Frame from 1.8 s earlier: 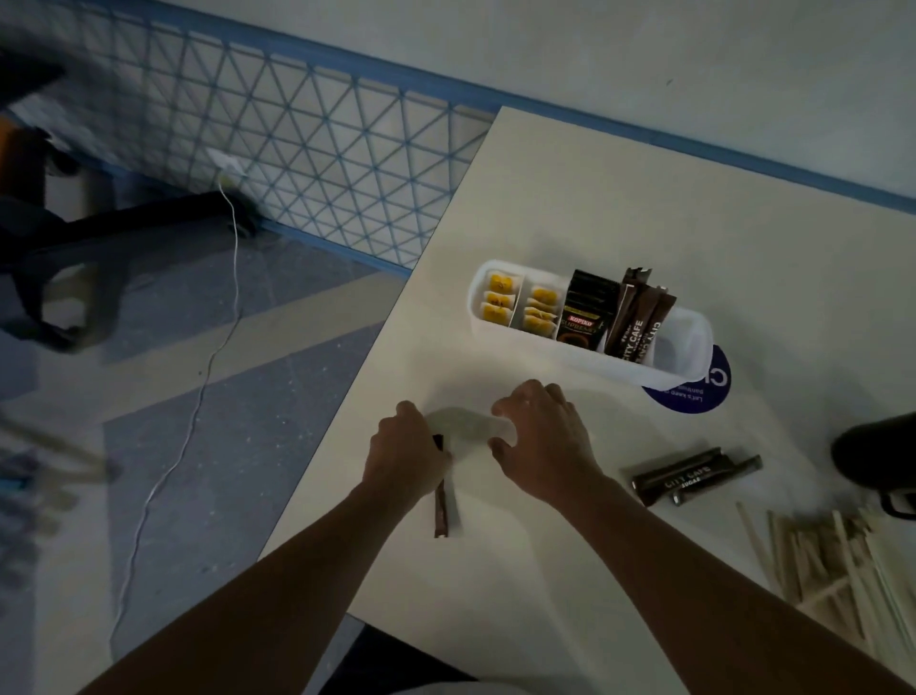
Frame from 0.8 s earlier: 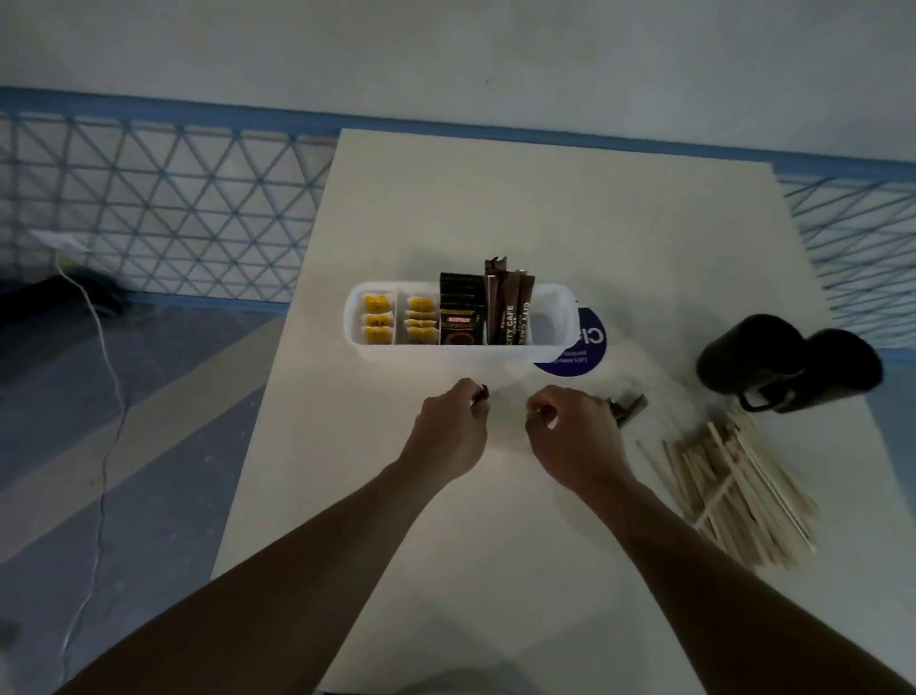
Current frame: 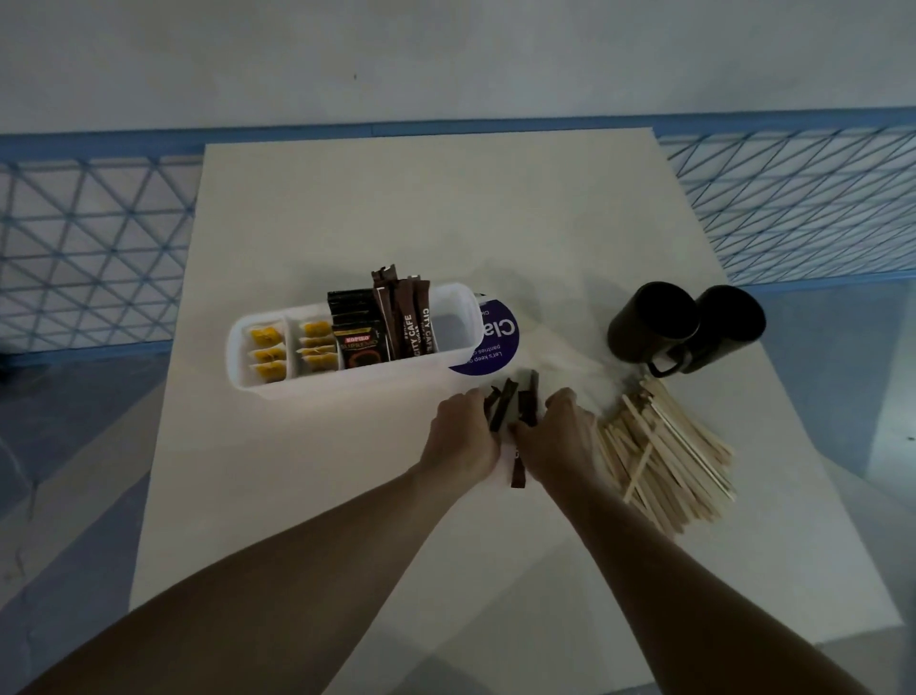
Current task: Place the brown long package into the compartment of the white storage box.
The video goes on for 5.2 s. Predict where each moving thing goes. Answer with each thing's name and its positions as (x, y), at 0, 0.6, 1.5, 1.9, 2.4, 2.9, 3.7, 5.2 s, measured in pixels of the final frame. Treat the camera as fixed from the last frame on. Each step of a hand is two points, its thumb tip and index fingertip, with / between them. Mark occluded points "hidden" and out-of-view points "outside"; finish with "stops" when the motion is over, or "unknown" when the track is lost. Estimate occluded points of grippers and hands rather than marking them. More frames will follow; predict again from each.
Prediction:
brown long coffee packet: (488, 407) (472, 405) (379, 275) (376, 291) hidden hidden hidden hidden
brown long coffee packet: (499, 413) (483, 415) (389, 262) (389, 290) (385, 309) (388, 313) hidden hidden
bunch of brown long coffee packets: (525, 427) (527, 430) (447, 271) (426, 287) (410, 314) stops
left hand: (494, 418)/(487, 409) (480, 431)/(464, 411) (395, 273)/(406, 278) (399, 302)/(401, 293) (400, 303)/(399, 297) (379, 298)/(381, 283) (373, 309)/(364, 289) (361, 324)/(354, 292)
right hand: (517, 421)/(544, 406) (511, 423)/(522, 417) (423, 275)/(429, 291) (422, 300)/(412, 294) (414, 307)/(413, 302) (422, 301)/(413, 284) (471, 337)/(460, 320) (424, 326)/(428, 333)

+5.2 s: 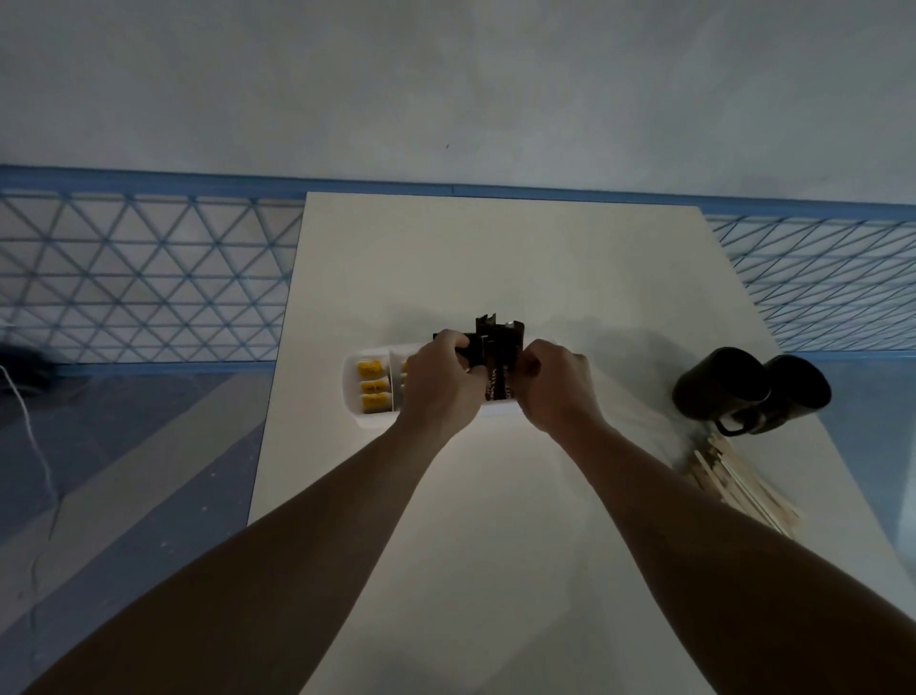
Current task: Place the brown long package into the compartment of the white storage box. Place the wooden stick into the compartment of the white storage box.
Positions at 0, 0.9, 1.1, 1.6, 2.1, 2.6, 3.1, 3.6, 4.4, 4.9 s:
bunch of wooden sticks: hidden hidden hidden hidden hidden (674, 513) (668, 515) (641, 480) (550, 324) (531, 344)
bunch of wooden sticks: hidden hidden hidden hidden hidden (729, 511) (741, 506) (733, 482) (595, 321) (558, 329)
left hand: (477, 366)/(467, 337) (642, 446)/(626, 441) (703, 485)/(677, 474) (749, 508)/(732, 515) (751, 508)/(700, 484) (712, 496)/(691, 492) (703, 505)/(695, 502) (680, 474)/(678, 480) (564, 309)/(582, 310) (546, 320)/(554, 317)
right hand: (522, 372)/(527, 378) (676, 444)/(671, 440) (753, 487)/(741, 479) (776, 500)/(776, 466) (753, 500)/(739, 491) (747, 507)/(734, 504) (767, 507)/(747, 508) (740, 484)/(730, 487) (598, 323)/(576, 322) (554, 328)/(541, 333)

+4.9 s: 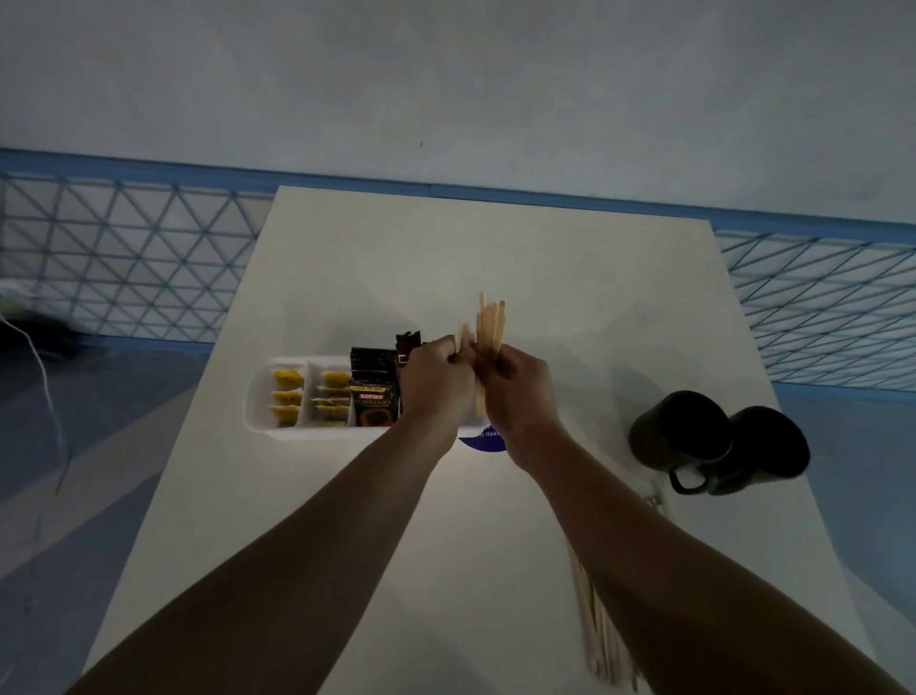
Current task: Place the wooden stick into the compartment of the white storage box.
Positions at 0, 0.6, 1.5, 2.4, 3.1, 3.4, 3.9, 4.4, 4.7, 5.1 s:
bunch of wooden sticks: (488, 354) (477, 373) stops
bunch of wooden sticks: hidden hidden hidden hidden (677, 610) (684, 609) (687, 596) (683, 595) (669, 587) (665, 593)
left hand: (468, 344)/(482, 341) (475, 335)/(464, 319) (607, 536)/(590, 517) (662, 605)/(612, 548) (622, 573)/(602, 552) (619, 564)/(607, 552) (607, 574)/(612, 563) (612, 558)/(589, 548) (596, 558)/(583, 540) (607, 551)/(600, 550)
right hand: (476, 353)/(461, 358) (508, 369)/(494, 333) (674, 543)/(656, 533) (674, 591)/(660, 582) (683, 580)/(659, 580) (686, 581)/(661, 580) (679, 578)/(662, 564) (660, 561)/(662, 567) (649, 568)/(653, 575) (655, 565)/(654, 576)

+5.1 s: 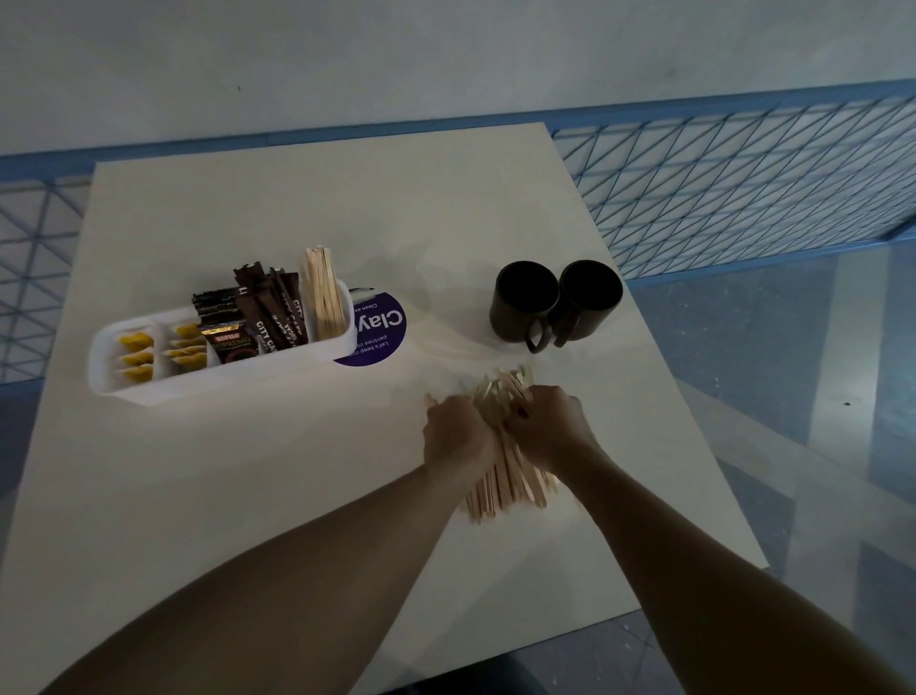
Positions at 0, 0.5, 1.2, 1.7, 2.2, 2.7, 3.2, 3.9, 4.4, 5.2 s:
bunch of wooden sticks: (472, 444) (474, 448) (429, 402) (365, 349) (286, 258) (293, 280) (307, 290) (318, 296) stops
bunch of wooden sticks: (528, 433) (545, 433) (505, 387) (422, 322) (343, 242) (328, 251) (320, 289) (333, 292) stops
left hand: (473, 413)/(472, 417) (491, 420)/(479, 418) (442, 390)/(451, 395) (350, 329)/(374, 322) (277, 238)/(299, 240) (285, 252)/(297, 256) (278, 246)/(274, 229) (289, 250)/(292, 217) (291, 244)/(285, 217) (434, 381)/(419, 369)
right hand: (517, 414)/(518, 423) (532, 414)/(536, 430) (486, 379)/(471, 382) (401, 299)/(384, 303) (324, 207)/(311, 218) (303, 220)/(307, 236) (300, 237)/(298, 235) (343, 263)/(328, 228) (345, 261)/(328, 224) (484, 372)/(479, 363)

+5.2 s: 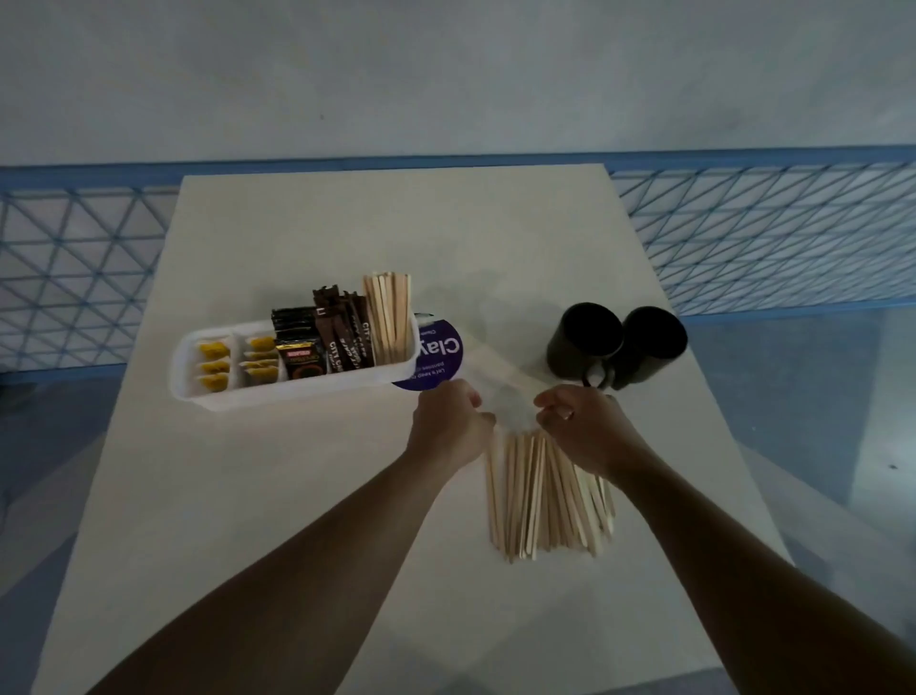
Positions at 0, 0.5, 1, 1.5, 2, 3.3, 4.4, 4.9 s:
bunch of wooden sticks: hidden hidden (506, 485) (495, 478) (472, 441) (374, 286) (380, 318) (381, 318)
bunch of wooden sticks: hidden hidden (573, 486) (575, 478) (578, 447) (428, 273) (392, 312) (392, 313)
left hand: (495, 414)/(478, 400) (547, 493)/(490, 444) (516, 470)/(498, 457) (504, 477)/(496, 466) (483, 455)/(473, 444) (375, 270)/(386, 264) (359, 273)/(349, 264) (371, 280)/(371, 280)
right hand: (544, 409)/(537, 399) (601, 456)/(610, 441) (558, 453)/(568, 482) (576, 459)/(570, 472) (583, 444)/(567, 448) (422, 252)/(405, 265) (399, 294)/(402, 246) (408, 303)/(392, 258)

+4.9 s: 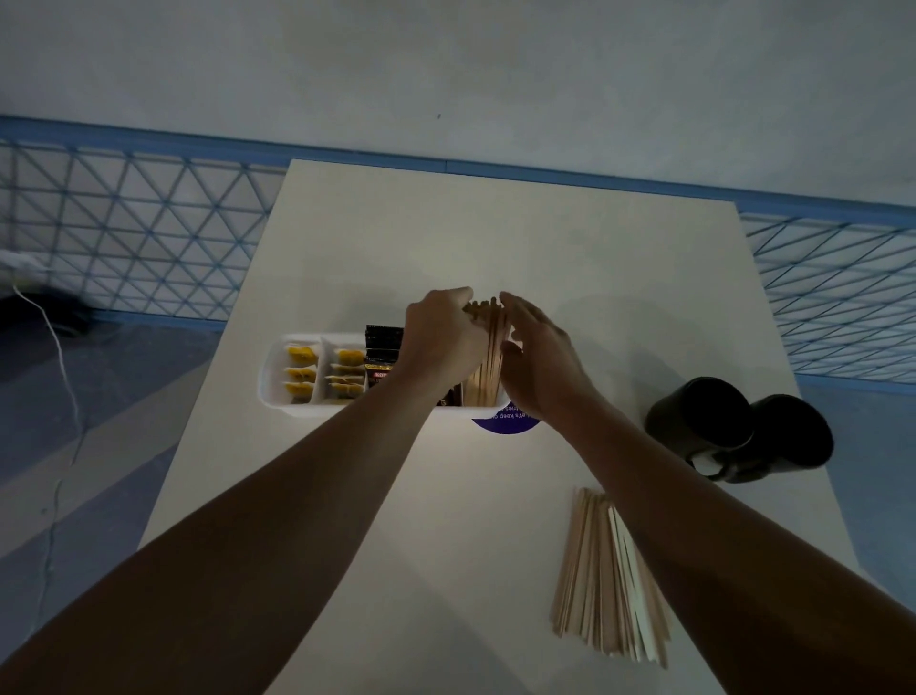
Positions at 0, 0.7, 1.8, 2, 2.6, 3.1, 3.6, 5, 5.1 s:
bunch of wooden sticks: hidden hidden (589, 572) (587, 572) (564, 570) (552, 536) (544, 466) (475, 353) (475, 352)
bunch of wooden sticks: hidden hidden (646, 590) (645, 592) (661, 593) (676, 565) (630, 477) (501, 353) (501, 352)
left hand: (483, 321)/(482, 319) (550, 390)/(546, 377) (604, 553)/(567, 516) (593, 555)/(568, 521) (568, 546)/(566, 528) (551, 537)/(554, 525) (551, 463)/(562, 451) (474, 335)/(480, 314) (469, 334)/(477, 305)
right hand: (512, 345)/(503, 292) (581, 417)/(576, 391) (626, 572)/(646, 570) (640, 570)/(644, 573) (657, 572)/(649, 569) (675, 563)/(656, 562) (625, 476)/(602, 470) (507, 356)/(489, 343) (514, 352)/(495, 331)

